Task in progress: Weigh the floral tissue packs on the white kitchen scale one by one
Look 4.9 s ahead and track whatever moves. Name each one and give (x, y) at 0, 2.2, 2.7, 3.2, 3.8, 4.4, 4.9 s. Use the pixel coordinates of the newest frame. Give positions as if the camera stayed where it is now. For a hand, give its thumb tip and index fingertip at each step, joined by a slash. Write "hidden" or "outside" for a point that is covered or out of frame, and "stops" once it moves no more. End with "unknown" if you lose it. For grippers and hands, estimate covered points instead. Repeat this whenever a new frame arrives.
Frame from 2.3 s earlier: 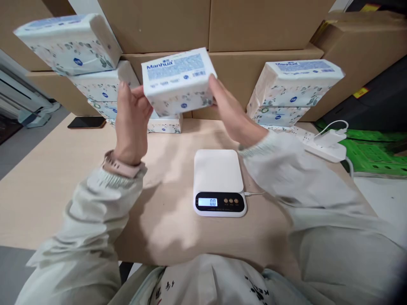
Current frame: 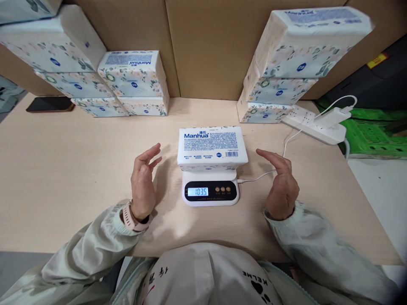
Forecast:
floral tissue pack: (132, 74) (132, 74) (142, 76) (159, 79) (212, 147) stops
left hand: (144, 164)/(157, 150) (113, 73)/(111, 62) unknown
right hand: (279, 177)/(262, 152) (174, 71)/(171, 80) unknown

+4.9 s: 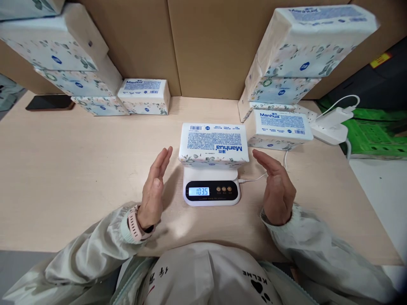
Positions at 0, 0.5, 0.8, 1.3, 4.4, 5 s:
floral tissue pack: (144, 97) (144, 97) (144, 97) (144, 97) (177, 110) (217, 147)
left hand: (157, 178)/(166, 149) (157, 177)/(166, 150) (156, 177)/(167, 150) (157, 176)/(167, 149) (81, 107)/(161, 107) (135, 159)/(153, 145)
right hand: (271, 175)/(260, 153) (269, 175)/(259, 154) (268, 176)/(258, 153) (267, 176)/(257, 153) (223, 120)/(206, 96) (281, 179)/(273, 155)

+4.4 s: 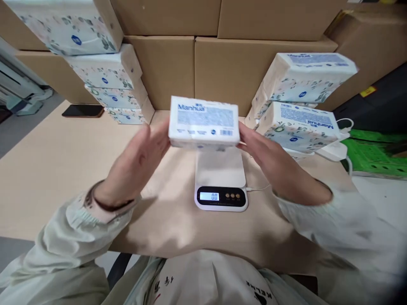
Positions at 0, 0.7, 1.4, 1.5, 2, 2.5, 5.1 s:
floral tissue pack: (204, 123) (229, 155) (229, 155) (229, 155) (229, 155) (230, 155) (348, 99)
floral tissue pack: (69, 25) (69, 25) (69, 25) (69, 25) (69, 25) (69, 25) (213, 116)
left hand: (154, 119)/(195, 121) (163, 160)/(175, 150) (158, 160)/(171, 154) (158, 160)/(171, 155) (158, 159)/(172, 156) (190, 173)/(204, 155) unknown
right hand: (242, 132)/(227, 114) (288, 186)/(280, 164) (289, 186)/(281, 164) (286, 185)/(279, 164) (286, 184)/(277, 164) (255, 179)/(250, 158) (259, 155)/(249, 115)

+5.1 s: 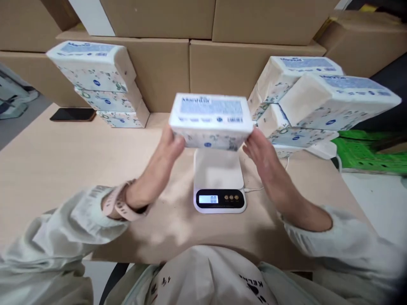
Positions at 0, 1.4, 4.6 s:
floral tissue pack: (211, 121) (350, 193) (350, 193)
right hand: (257, 160)/(246, 120) (291, 185)/(280, 166) unknown

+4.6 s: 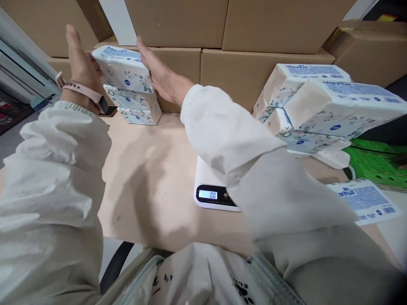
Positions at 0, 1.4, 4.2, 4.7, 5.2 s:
floral tissue pack: (123, 69) (369, 195) stops
floral tissue pack: (130, 98) (130, 98) hidden (155, 97) (218, 132)
left hand: (58, 24)/(108, 51) (166, 162)/(173, 154) unknown

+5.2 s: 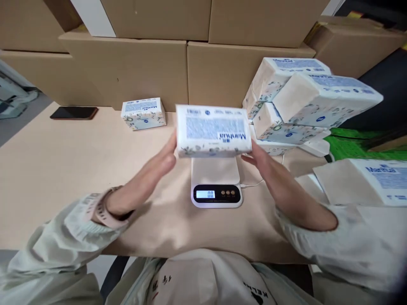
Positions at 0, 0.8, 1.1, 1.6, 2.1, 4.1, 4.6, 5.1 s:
floral tissue pack: (213, 131) (220, 154) stops
floral tissue pack: (144, 114) (144, 114) (144, 114) (144, 114) (144, 114) (144, 114) (144, 114) (183, 101)
left hand: (178, 156)/(197, 133) (163, 166)/(165, 148) (166, 167)/(168, 150) (169, 168)/(172, 155) (171, 167)/(173, 157) (229, 154)/(229, 142) unknown
right hand: (254, 155)/(241, 134) (285, 169)/(279, 154) (282, 170)/(275, 155) (280, 171)/(271, 157) (274, 171)/(271, 158) unknown

